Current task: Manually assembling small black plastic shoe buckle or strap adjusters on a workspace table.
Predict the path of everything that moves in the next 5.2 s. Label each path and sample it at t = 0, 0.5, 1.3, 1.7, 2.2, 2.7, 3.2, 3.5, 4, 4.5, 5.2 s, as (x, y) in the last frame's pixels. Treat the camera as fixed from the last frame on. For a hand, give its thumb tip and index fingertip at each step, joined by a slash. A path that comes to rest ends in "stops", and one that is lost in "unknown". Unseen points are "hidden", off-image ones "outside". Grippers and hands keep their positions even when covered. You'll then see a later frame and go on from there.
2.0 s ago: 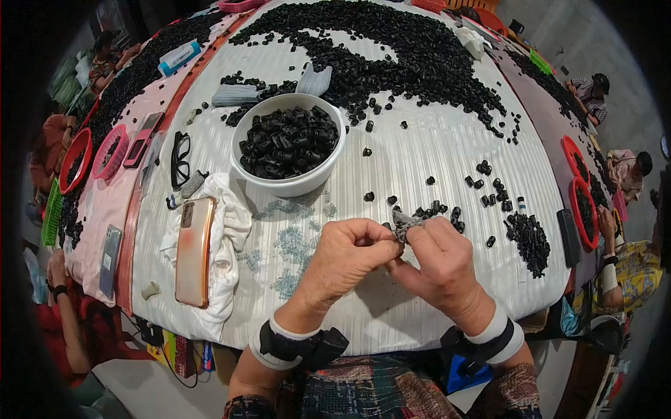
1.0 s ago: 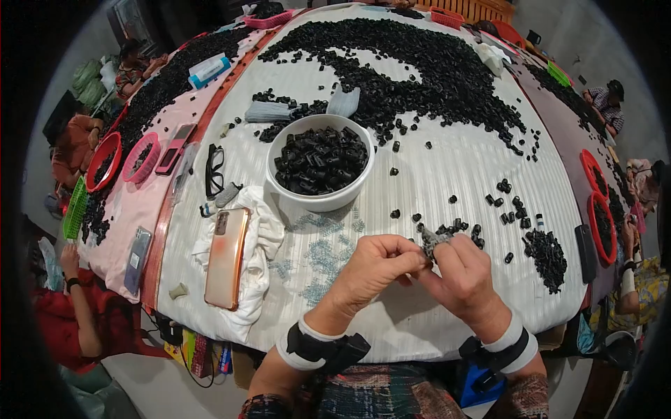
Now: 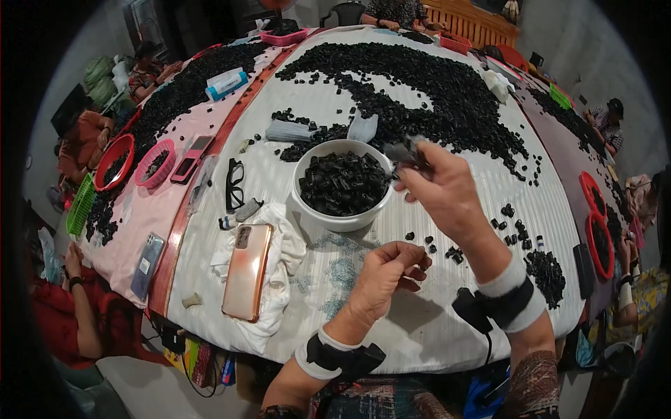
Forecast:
black plastic cord-lock adjuster: hidden hidden (430, 257) (423, 266) (422, 257) (422, 249) (426, 256) (428, 258) (420, 247) (412, 237) (419, 245)
left hand: (416, 247)/(421, 255) (406, 240)/(411, 246) (400, 238)/(399, 235) (422, 261)/(421, 258) (400, 233)/(397, 226) (419, 253)/(417, 245) (427, 262)/(426, 254) (430, 262)/(428, 254) (426, 262)/(426, 254) (413, 244)/(411, 237) (421, 251)/(418, 244)
right hand: (405, 173)/(404, 169) (452, 203)/(455, 202) (433, 268)/(432, 248) (436, 276)/(433, 261) (422, 282)/(416, 272) (446, 256)/(449, 245) (447, 262)/(445, 250) (446, 259)/(448, 249) (446, 261)/(445, 253) (454, 245)/(452, 236) (447, 245)/(446, 236)

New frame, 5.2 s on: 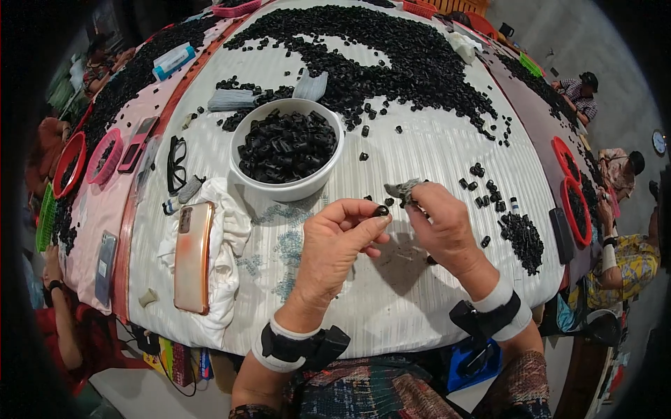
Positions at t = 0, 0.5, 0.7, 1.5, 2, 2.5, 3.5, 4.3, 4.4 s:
black plastic cord-lock adjuster: (381, 212) (389, 216) (386, 216) (384, 218) (390, 234) (393, 231) (399, 226) hidden hidden
left hand: (383, 218)/(379, 210) (390, 224)/(386, 215) (390, 224)/(386, 215) (379, 221)/(383, 220) (382, 226)/(386, 226) (386, 226)/(389, 224) (393, 234)/(397, 228) (348, 193)/(356, 197) (349, 194)/(356, 198)
right hand: (414, 210)/(412, 200) (412, 214)/(417, 202) (409, 218)/(410, 206) (392, 234)/(403, 208) (383, 247)/(401, 228) (397, 240)/(409, 225) (410, 230)/(411, 218) (385, 139)/(390, 131) (397, 151)/(401, 142)

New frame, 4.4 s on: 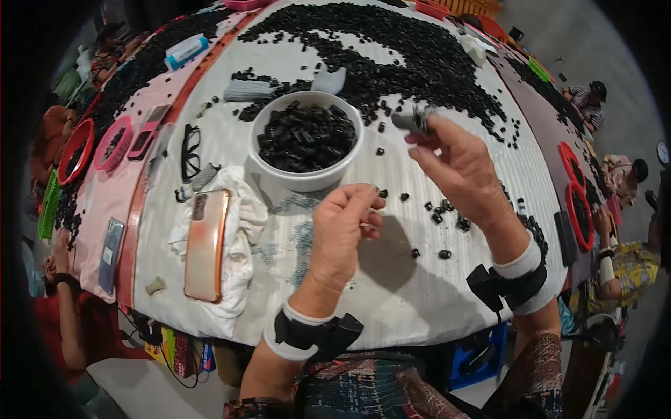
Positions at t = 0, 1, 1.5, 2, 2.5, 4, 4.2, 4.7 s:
black plastic cord-lock adjuster: hidden hidden hidden hidden (423, 219) (407, 213) stops
left hand: (369, 188)/(375, 193) (380, 201)/(380, 201) (370, 194)/(372, 194) (355, 183)/(357, 185) (389, 207)/(388, 205) (404, 219)/(401, 208) (406, 222)/(402, 211) (407, 223)/(406, 213)
right hand: (418, 149)/(422, 141) (452, 221)/(452, 215) (459, 245)/(459, 235) (440, 218)/(432, 207) (429, 230)/(429, 211) (430, 220)/(426, 205) (426, 223)/(420, 208) (428, 218)/(428, 207)

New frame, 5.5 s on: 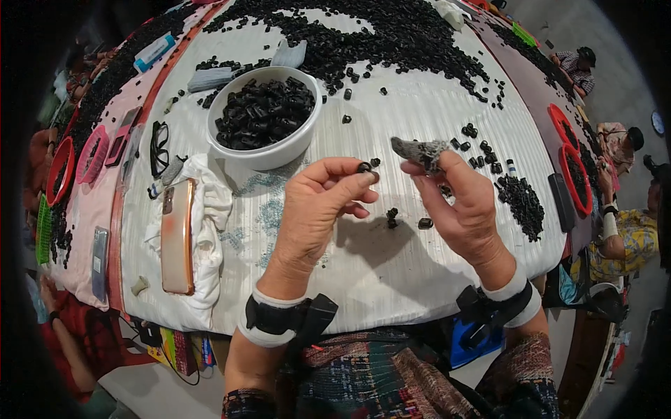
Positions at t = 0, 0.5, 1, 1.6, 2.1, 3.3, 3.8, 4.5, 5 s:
black plastic cord-lock adjuster: (364, 168) (352, 159) (349, 159) (363, 169) (380, 184) (378, 184) (383, 203) (389, 206) (394, 206)
left hand: (362, 175)/(362, 166) (349, 166)/(348, 158) (348, 166)/(345, 160) (359, 178)/(357, 170) (379, 192)/(378, 181) (372, 189)/(378, 188) (375, 193)/(377, 192) (376, 195)/(382, 196) (383, 200)/(386, 197)
right hand: (420, 179)/(419, 167) (407, 222)/(399, 214) (431, 208)/(431, 197) (416, 219)/(413, 213) (410, 180)/(420, 169) (386, 211)/(402, 175) (380, 214)/(391, 190) (386, 210)/(401, 201) (393, 211)/(408, 205)

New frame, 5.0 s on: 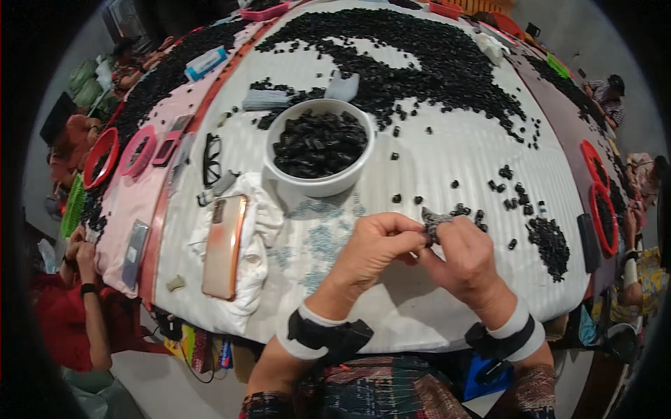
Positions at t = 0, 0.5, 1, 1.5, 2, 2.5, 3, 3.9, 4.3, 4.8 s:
black plastic cord-lock adjuster: hidden hidden hidden hidden hidden hidden (442, 231) (352, 185) (334, 201) (344, 192)
left hand: (419, 234)/(422, 232) (423, 232)/(428, 230) (411, 219)/(415, 223) (403, 214)/(406, 216) (402, 218)/(406, 220) (396, 212)/(399, 215) (411, 223)/(410, 221) (338, 187)/(350, 167) (307, 199)/(330, 162) (325, 194)/(335, 166)
right hand: (427, 245)/(441, 240) (444, 233)/(441, 218) (379, 132)/(378, 108) (491, 204)/(495, 195) (457, 233)/(457, 220) (470, 235)/(472, 228) (450, 244)/(450, 226) (444, 251)/(441, 242) (358, 284)/(344, 274) (431, 239)/(423, 224)

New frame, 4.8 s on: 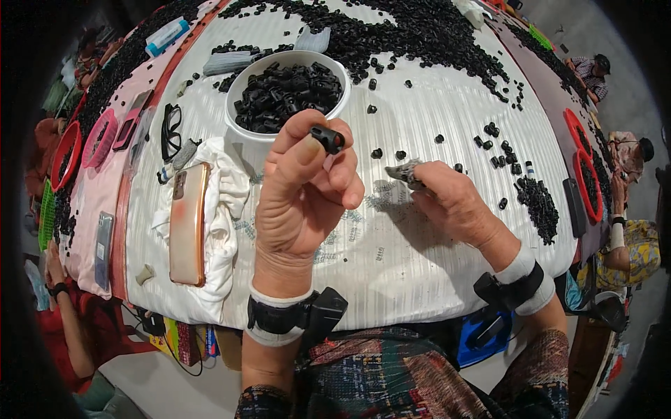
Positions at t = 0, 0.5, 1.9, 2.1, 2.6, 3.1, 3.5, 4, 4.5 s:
black plastic cord-lock adjuster: (327, 138) (359, 136) (416, 185) (415, 184) (414, 173) (402, 164) (407, 169) (424, 185) (421, 180)
left hand: (303, 142)/(315, 107) (338, 138)/(348, 116) (409, 192)/(411, 179) (412, 192)/(412, 178) (413, 183)/(411, 172) (400, 171)/(399, 161) (405, 176)/(403, 165) (424, 195)/(421, 183) (417, 186)/(417, 178)
right hand: (422, 197)/(414, 181) (400, 261)/(390, 253) (435, 187)/(438, 173) (433, 187)/(439, 168) (457, 184)/(462, 171) (446, 200)/(443, 189) (435, 201)/(431, 186) (449, 178)/(462, 154) (441, 178)/(449, 169)

